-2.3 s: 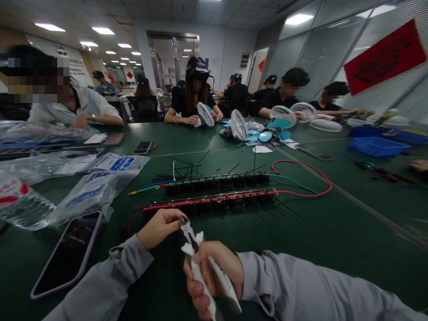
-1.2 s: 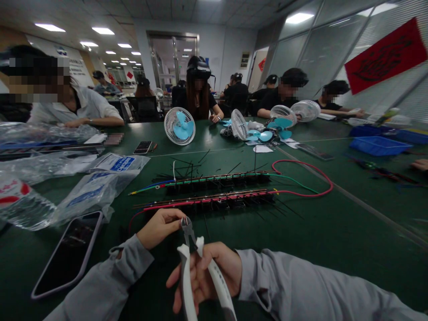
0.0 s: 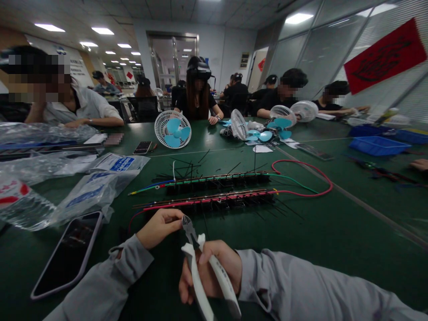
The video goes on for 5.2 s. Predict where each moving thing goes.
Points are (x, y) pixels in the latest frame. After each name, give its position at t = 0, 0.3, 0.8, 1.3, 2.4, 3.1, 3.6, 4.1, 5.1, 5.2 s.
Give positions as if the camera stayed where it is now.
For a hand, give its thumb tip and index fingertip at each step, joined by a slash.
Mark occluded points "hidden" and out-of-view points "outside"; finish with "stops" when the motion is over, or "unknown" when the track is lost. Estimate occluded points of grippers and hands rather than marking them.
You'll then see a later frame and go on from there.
right hand: (203, 257)/(189, 280) (199, 258)/(189, 275) (199, 256)/(190, 273) (200, 258)/(184, 280) (202, 263)/(170, 286) (202, 258)/(189, 280) (200, 251)/(192, 275) (200, 251)/(191, 276) (202, 253)/(184, 275) (200, 253)/(189, 271)

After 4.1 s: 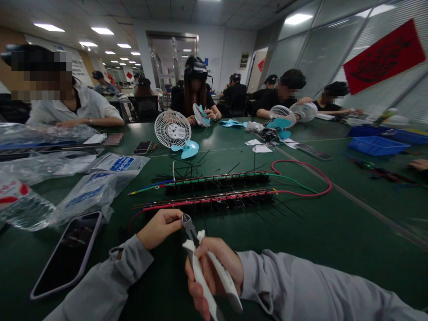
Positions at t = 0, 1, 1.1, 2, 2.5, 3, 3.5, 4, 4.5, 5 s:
right hand: (200, 251)/(191, 275) (203, 253)/(185, 275) (200, 252)/(190, 271) (201, 254)/(180, 280) (202, 258)/(169, 280) (200, 254)/(188, 275) (204, 260)/(171, 284) (203, 260)/(169, 290) (202, 257)/(187, 282) (201, 254)/(194, 272)

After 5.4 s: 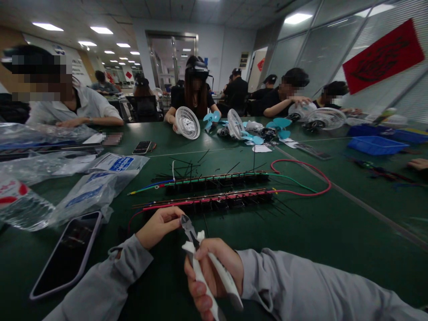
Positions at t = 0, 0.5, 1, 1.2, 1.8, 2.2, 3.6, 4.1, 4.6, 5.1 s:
right hand: (199, 253)/(193, 272) (198, 254)/(192, 273) (198, 254)/(191, 272) (198, 255)/(192, 275) (202, 258)/(172, 289) (204, 260)/(166, 287) (204, 256)/(171, 290) (201, 253)/(192, 280) (199, 254)/(192, 279) (200, 256)/(181, 282)

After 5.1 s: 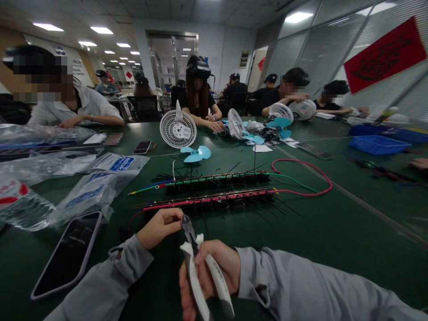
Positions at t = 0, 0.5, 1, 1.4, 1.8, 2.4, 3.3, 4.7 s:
right hand: (200, 256)/(181, 283) (200, 259)/(168, 286) (201, 259)/(191, 277) (199, 251)/(195, 273) (200, 252)/(189, 278) (204, 261)/(168, 294) (204, 262)/(169, 296) (199, 252)/(192, 274)

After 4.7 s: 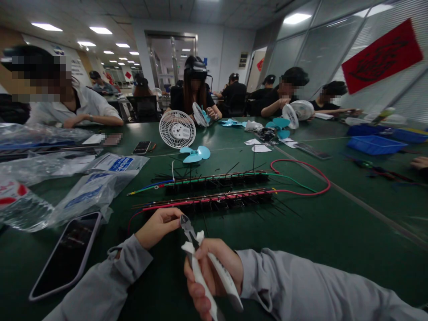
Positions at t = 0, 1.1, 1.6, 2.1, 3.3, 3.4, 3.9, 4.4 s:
right hand: (199, 251)/(192, 274) (198, 254)/(190, 275) (200, 255)/(178, 285) (203, 260)/(165, 286) (200, 255)/(187, 279) (200, 253)/(188, 278) (198, 253)/(190, 279) (202, 256)/(173, 282)

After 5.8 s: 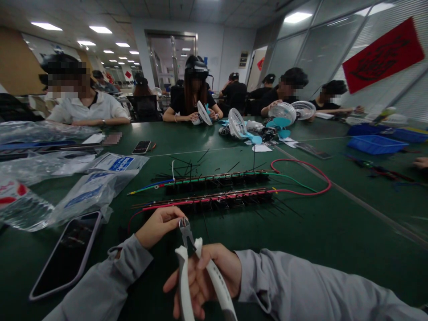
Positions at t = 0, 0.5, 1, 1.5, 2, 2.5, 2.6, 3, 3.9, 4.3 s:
right hand: (201, 260)/(165, 293) (200, 257)/(166, 286) (200, 256)/(173, 292) (201, 253)/(187, 281) (201, 254)/(175, 282) (201, 255)/(185, 282) (200, 254)/(189, 280) (199, 255)/(190, 278) (199, 256)/(171, 285) (198, 270)/(164, 290)

